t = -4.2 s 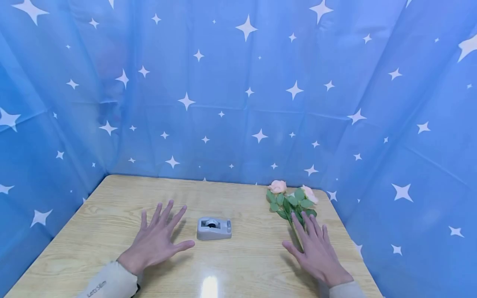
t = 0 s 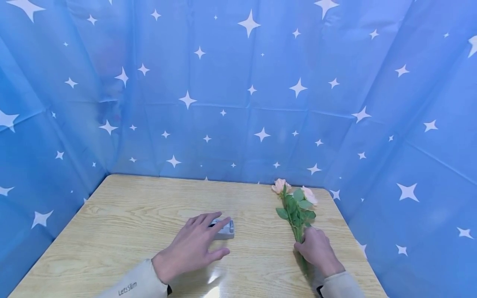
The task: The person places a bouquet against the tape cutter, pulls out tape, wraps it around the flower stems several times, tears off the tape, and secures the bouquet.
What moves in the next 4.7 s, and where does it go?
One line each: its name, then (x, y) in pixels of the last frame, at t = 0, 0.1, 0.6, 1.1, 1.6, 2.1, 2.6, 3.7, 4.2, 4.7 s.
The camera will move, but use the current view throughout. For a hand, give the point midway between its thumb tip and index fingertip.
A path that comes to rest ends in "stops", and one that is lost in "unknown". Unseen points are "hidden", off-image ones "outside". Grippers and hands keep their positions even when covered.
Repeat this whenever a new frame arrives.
bouquet of pink and white roses: (296, 209) (295, 209) (288, 208) (281, 208) (272, 204) (260, 203) (258, 203) stops
left hand: (235, 234) (236, 234) (238, 236) (240, 238) (242, 239) (246, 241) (249, 243) (244, 242) (237, 234) (228, 227)
right hand: (308, 248) (307, 248) (301, 249) (294, 246) (283, 243) (272, 243) (270, 241) (267, 236) (269, 230) (260, 225)

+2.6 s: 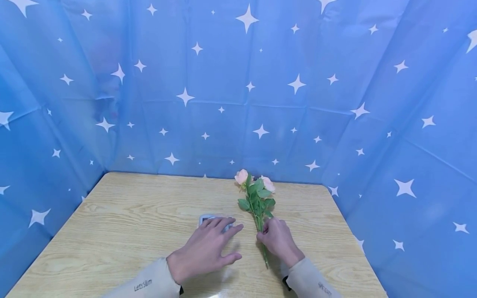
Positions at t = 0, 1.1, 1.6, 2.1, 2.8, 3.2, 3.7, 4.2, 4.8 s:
left hand: (248, 240) (243, 239) (236, 231) (227, 224) (221, 222) stops
right hand: (269, 237) (266, 232) (268, 227) (259, 222) (248, 221) (238, 223) (230, 226) stops

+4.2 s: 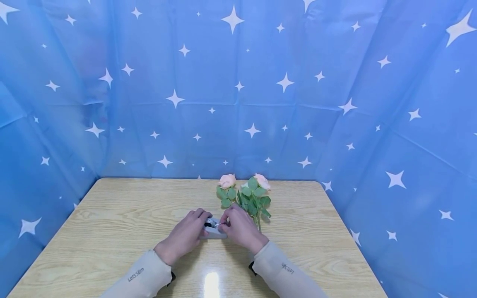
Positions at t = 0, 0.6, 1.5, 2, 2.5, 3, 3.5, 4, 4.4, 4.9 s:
right hand: (225, 227) (225, 224) (228, 224) (245, 224) (261, 224) (265, 221) (272, 223) (271, 227) stops

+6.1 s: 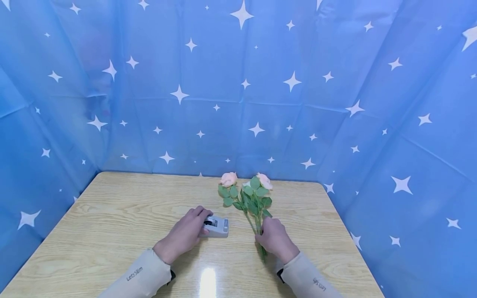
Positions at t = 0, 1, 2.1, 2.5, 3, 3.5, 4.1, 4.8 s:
bouquet of pink and white roses: (250, 200) (254, 200) (254, 196) (252, 192) (250, 191) (250, 193) (262, 193) (259, 193)
left hand: (215, 224) (215, 224) (217, 221) (237, 233) (258, 250) (260, 250) (266, 251) (267, 255)
right hand: (267, 237) (269, 234) (262, 228) (259, 227) (253, 228) (251, 228) (260, 228) (264, 227)

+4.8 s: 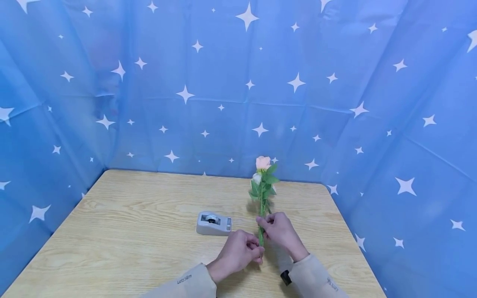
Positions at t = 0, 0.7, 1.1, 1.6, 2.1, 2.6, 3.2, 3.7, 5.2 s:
bouquet of pink and white roses: (262, 192) (262, 192) (262, 192) (258, 192) (258, 191) (252, 191) (256, 189) stops
left hand: (270, 254) (267, 249) (268, 245) (269, 246) (268, 246) (267, 249) (267, 245) stops
right hand: (267, 226) (262, 224) (261, 223) (260, 222) (264, 222) (260, 227) (260, 224) (258, 224) (256, 225)

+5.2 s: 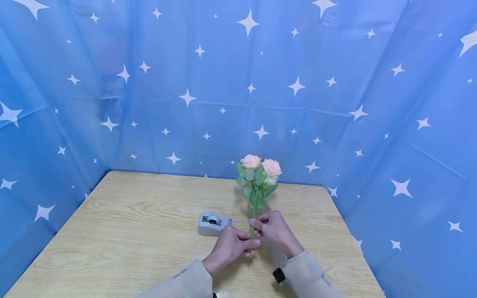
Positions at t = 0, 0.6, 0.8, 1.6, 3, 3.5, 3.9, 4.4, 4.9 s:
bouquet of pink and white roses: (257, 189) (256, 188) (255, 189) (252, 188) (250, 191) (251, 192) (248, 191) stops
left hand: (265, 243) (261, 241) (261, 241) (262, 240) (256, 237) stops

